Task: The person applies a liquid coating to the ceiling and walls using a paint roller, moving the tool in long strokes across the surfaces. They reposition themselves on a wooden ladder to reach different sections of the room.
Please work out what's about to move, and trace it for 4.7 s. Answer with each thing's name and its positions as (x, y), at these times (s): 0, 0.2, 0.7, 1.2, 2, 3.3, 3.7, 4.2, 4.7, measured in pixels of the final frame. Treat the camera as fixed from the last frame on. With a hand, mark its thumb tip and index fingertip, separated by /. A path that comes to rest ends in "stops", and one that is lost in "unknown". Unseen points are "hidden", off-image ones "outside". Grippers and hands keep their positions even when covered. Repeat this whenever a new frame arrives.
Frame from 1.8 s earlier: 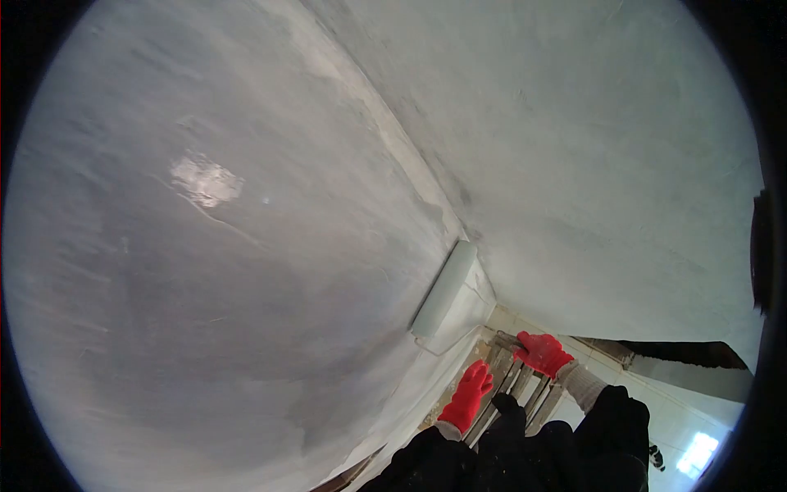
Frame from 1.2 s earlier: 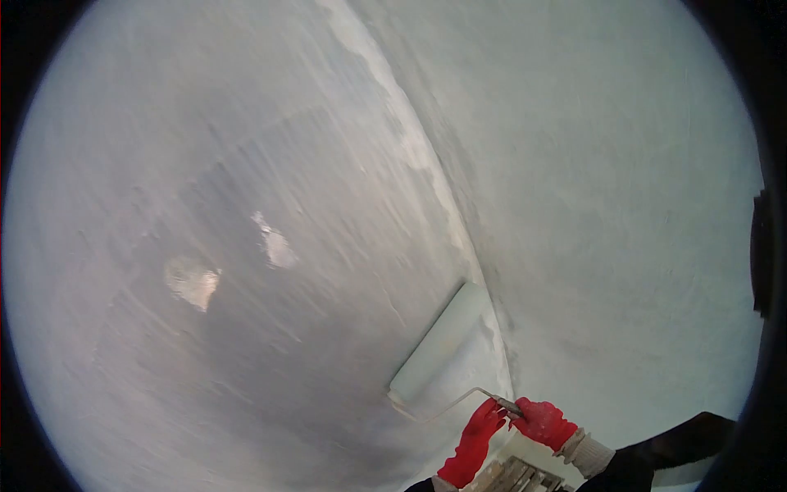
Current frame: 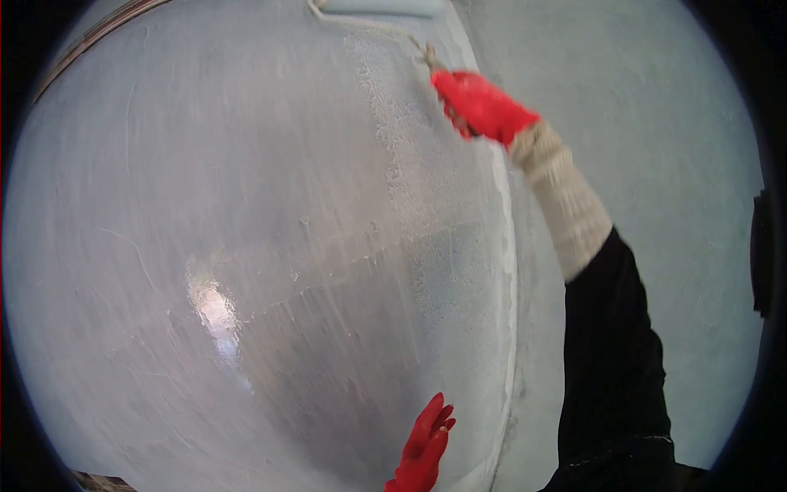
paint roller: (381, 6) (402, 55) (441, 177) (494, 458) (495, 431) (537, 286) (584, 285) (624, 210) (626, 357)
left hand: (444, 429)/(439, 397) (424, 431)/(421, 403) (418, 469)/(426, 446) (446, 476)/(457, 472) (483, 455)/(492, 453) (556, 447)/(562, 439) (558, 485)/(565, 475) (548, 479)/(555, 467) outside
right hand: (434, 72)/(446, 105) (405, 18)/(421, 42) (528, 306)/(524, 307) outside (532, 472)/(538, 473) (579, 378)/(582, 381) (603, 373)/(597, 382) (618, 238)/(614, 258) (649, 326)/(630, 344)

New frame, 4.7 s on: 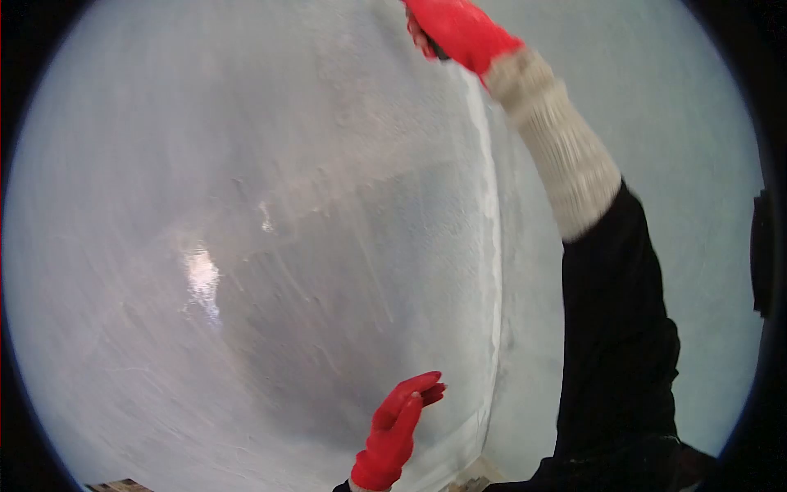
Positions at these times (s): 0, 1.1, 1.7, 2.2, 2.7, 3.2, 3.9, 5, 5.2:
paint roller: (439, 50) (478, 418) (478, 400) (470, 372) (476, 351) (499, 350) (569, 289) outside (471, 490)
left hand: (416, 393)/(434, 376) (430, 420)/(439, 415) (452, 412)/(458, 414) (464, 405)/(471, 407) (477, 440)/(486, 432) outside outside outside outside
right hand: outside/(419, 22) (501, 450)/(508, 452) (509, 447)/(517, 448) (511, 433)/(520, 433) (512, 425)/(521, 425) (524, 425)/(518, 426) (568, 252)/(563, 276) outside outside

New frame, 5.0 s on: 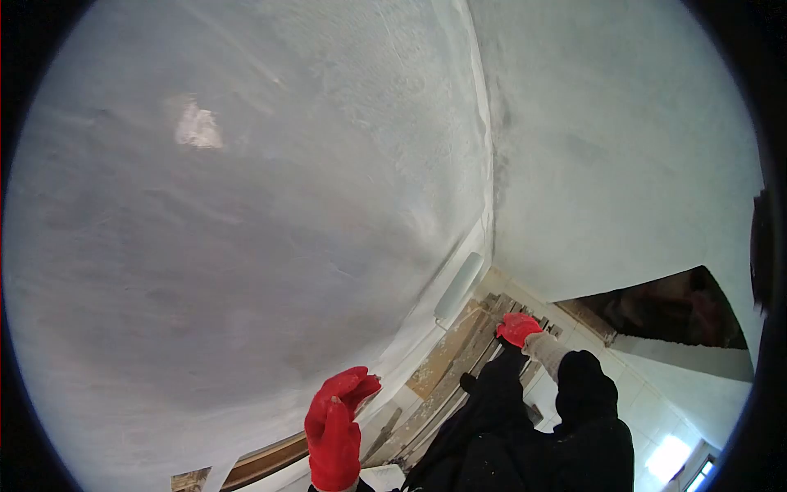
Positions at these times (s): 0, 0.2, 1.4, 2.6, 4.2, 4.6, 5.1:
paint roller: (459, 287) (448, 278) (402, 215) hidden (502, 336) (496, 356) (490, 345)
left hand: (334, 394)/(352, 373) (356, 389)/(370, 370) (398, 421)/(417, 396) (479, 458)/(491, 421) (534, 365)/(534, 351) (501, 395)/(508, 399) (498, 398)/(498, 387)

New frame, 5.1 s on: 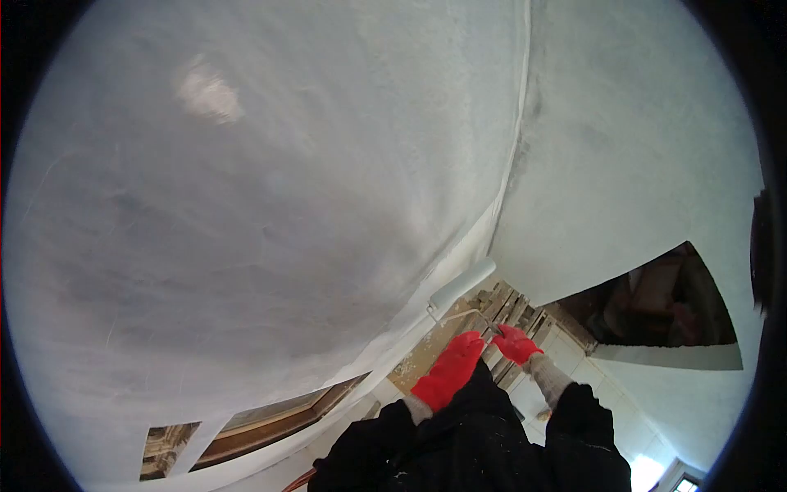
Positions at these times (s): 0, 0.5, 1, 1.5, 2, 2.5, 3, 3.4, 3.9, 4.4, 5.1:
paint roller: (462, 284) (445, 268) (437, 241) (401, 158) hidden hidden (622, 264) (470, 317) (450, 342) (446, 332) (419, 326)
left hand: (481, 346)/(478, 333) (438, 335)/(441, 330) (474, 321)/(467, 307) (491, 294)/(487, 277) (519, 406)/(509, 407) (480, 426)/(467, 448) (435, 426)/(437, 416) (423, 438)/(426, 427) (411, 430)/(417, 418) (421, 415)/(426, 406) (468, 412)/(468, 402)
right hand: (494, 334)/(498, 326) (479, 308)/(483, 306) (495, 314)/(495, 301) (504, 299)/(500, 277) (570, 363)/(539, 296) unknown

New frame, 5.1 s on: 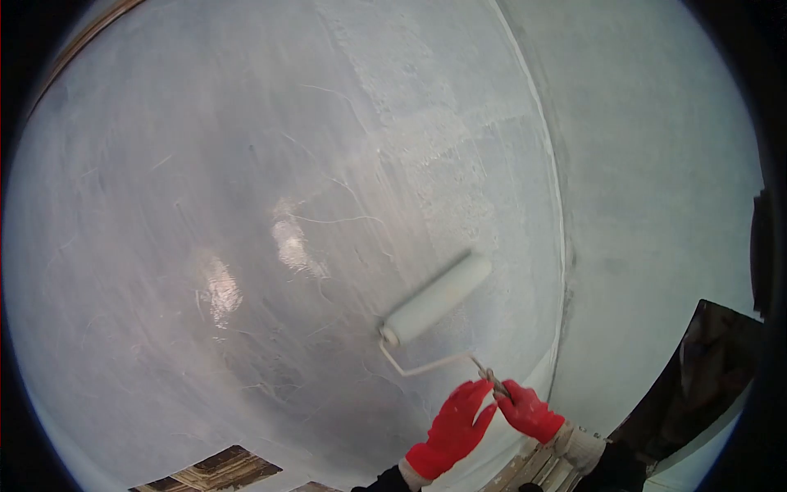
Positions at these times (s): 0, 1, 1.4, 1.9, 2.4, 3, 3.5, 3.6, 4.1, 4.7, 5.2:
paint roller: (438, 299) outside outside (471, 280) (461, 441) (447, 453) (447, 440) (446, 438) (408, 395) (287, 244) (121, 53)
left hand: (491, 403)/(489, 380) (402, 374)/(392, 340) (391, 369)/(392, 339) (381, 409)/(391, 384) (368, 443)/(380, 428) (353, 481)/(364, 469) (368, 484)/(375, 474) (371, 484)/(379, 472) (421, 472)/(424, 454) (328, 416)/(314, 386) (250, 431)/(232, 405)
right hand: (497, 392)/(499, 389) outside (301, 20)/(322, 39) (517, 388)/(523, 388) (486, 485)/(490, 485) (463, 485)/(471, 486) (470, 481)/(477, 481) (470, 481)/(478, 480) (448, 468)/(458, 466) (357, 380)/(371, 383) (166, 83)/(188, 107)

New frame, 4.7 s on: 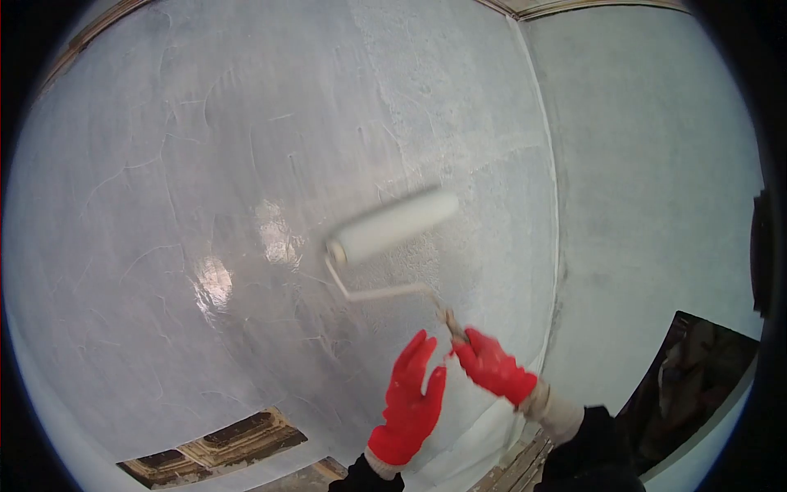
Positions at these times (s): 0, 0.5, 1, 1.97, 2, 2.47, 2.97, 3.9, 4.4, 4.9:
paint roller: (395, 225) outside (398, 186) (483, 402) (480, 405) (450, 440) (446, 448) (443, 445) (438, 420) (420, 402)
left hand: (444, 371)/(437, 342) (366, 400)/(358, 371) unknown
right hand: (456, 341)/(461, 345) (338, 45)/(356, 78) unknown

